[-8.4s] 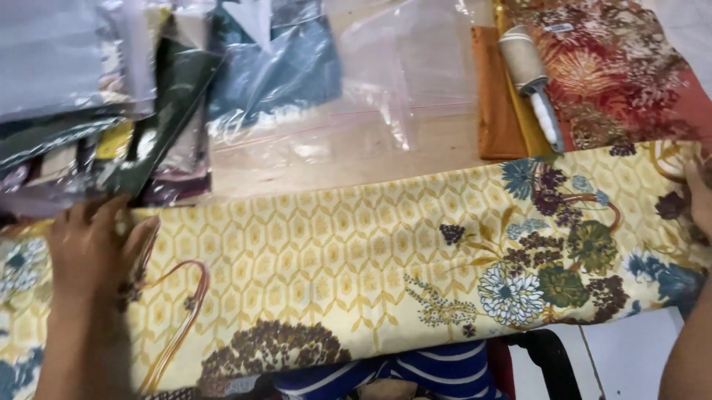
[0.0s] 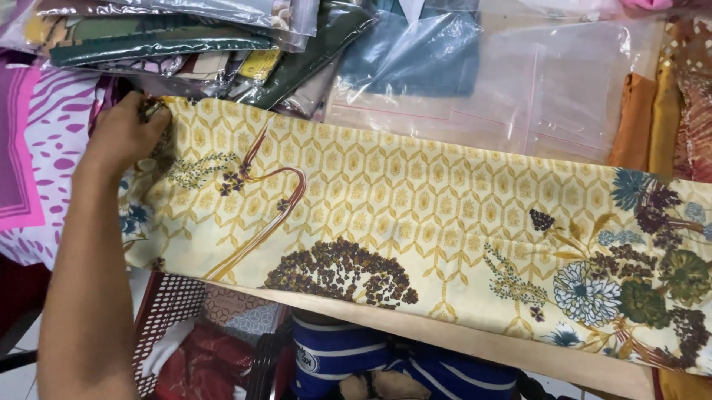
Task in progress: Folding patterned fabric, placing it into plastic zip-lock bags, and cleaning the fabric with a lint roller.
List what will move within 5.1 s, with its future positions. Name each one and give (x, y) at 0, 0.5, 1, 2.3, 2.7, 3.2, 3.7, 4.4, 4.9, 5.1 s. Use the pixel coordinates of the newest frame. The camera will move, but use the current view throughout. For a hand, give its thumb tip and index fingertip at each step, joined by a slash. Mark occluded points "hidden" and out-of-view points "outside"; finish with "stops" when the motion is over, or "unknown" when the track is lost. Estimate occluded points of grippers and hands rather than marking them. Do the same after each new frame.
yellow floral patterned fabric: (451, 230) (450, 230) (426, 228) (450, 221) (471, 221) (496, 223) (488, 220) (483, 216) (496, 215) (502, 213)
left hand: (163, 118)/(146, 109) (149, 115)/(136, 83) (373, 172)/(377, 163) outside outside outside outside outside outside outside

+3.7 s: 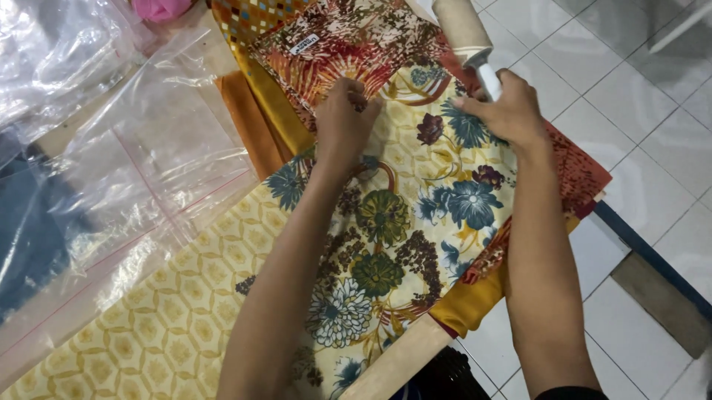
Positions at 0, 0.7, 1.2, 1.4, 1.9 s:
yellow floral patterned fabric: (184, 347) (193, 333) (198, 324) stops
left hand: (377, 102)/(364, 91) (411, 89)/(405, 88) (422, 94)/(426, 83) (424, 116)/(433, 107) (405, 67)/(407, 69)
right hand: (458, 105)/(477, 93) (471, 101)/(480, 92) stops

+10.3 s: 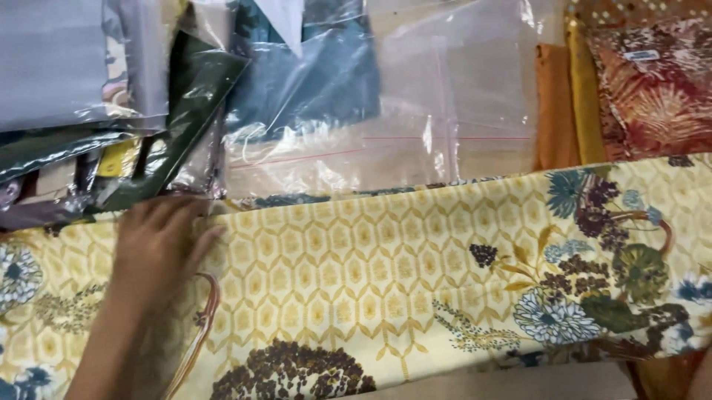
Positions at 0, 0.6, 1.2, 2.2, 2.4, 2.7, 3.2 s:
yellow floral patterned fabric: (384, 283) (391, 277) (405, 278) (399, 276) (399, 275) (377, 265) (402, 278)
left hand: (217, 230)/(208, 205) (231, 212)/(230, 198) (235, 220)/(230, 212) (256, 206)/(240, 196) (284, 203)/(282, 200) (517, 340)/(526, 310) (582, 303)/(590, 245)

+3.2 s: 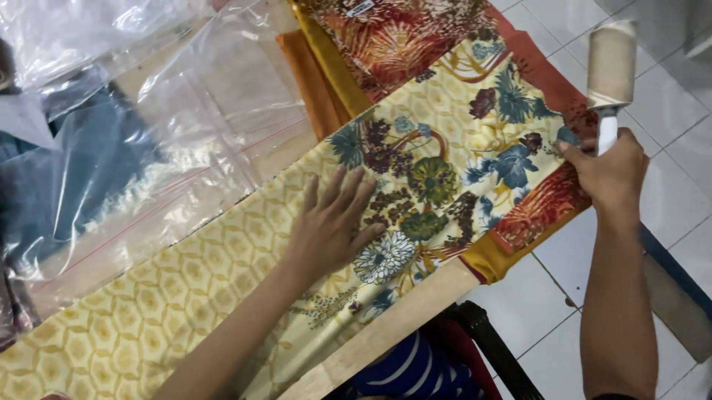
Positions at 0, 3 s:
lint roller with white handle: (610, 89) (616, 59)
left hand: (382, 228)/(370, 178) outside
right hand: (565, 148)/(594, 145) (573, 116)/(602, 118)

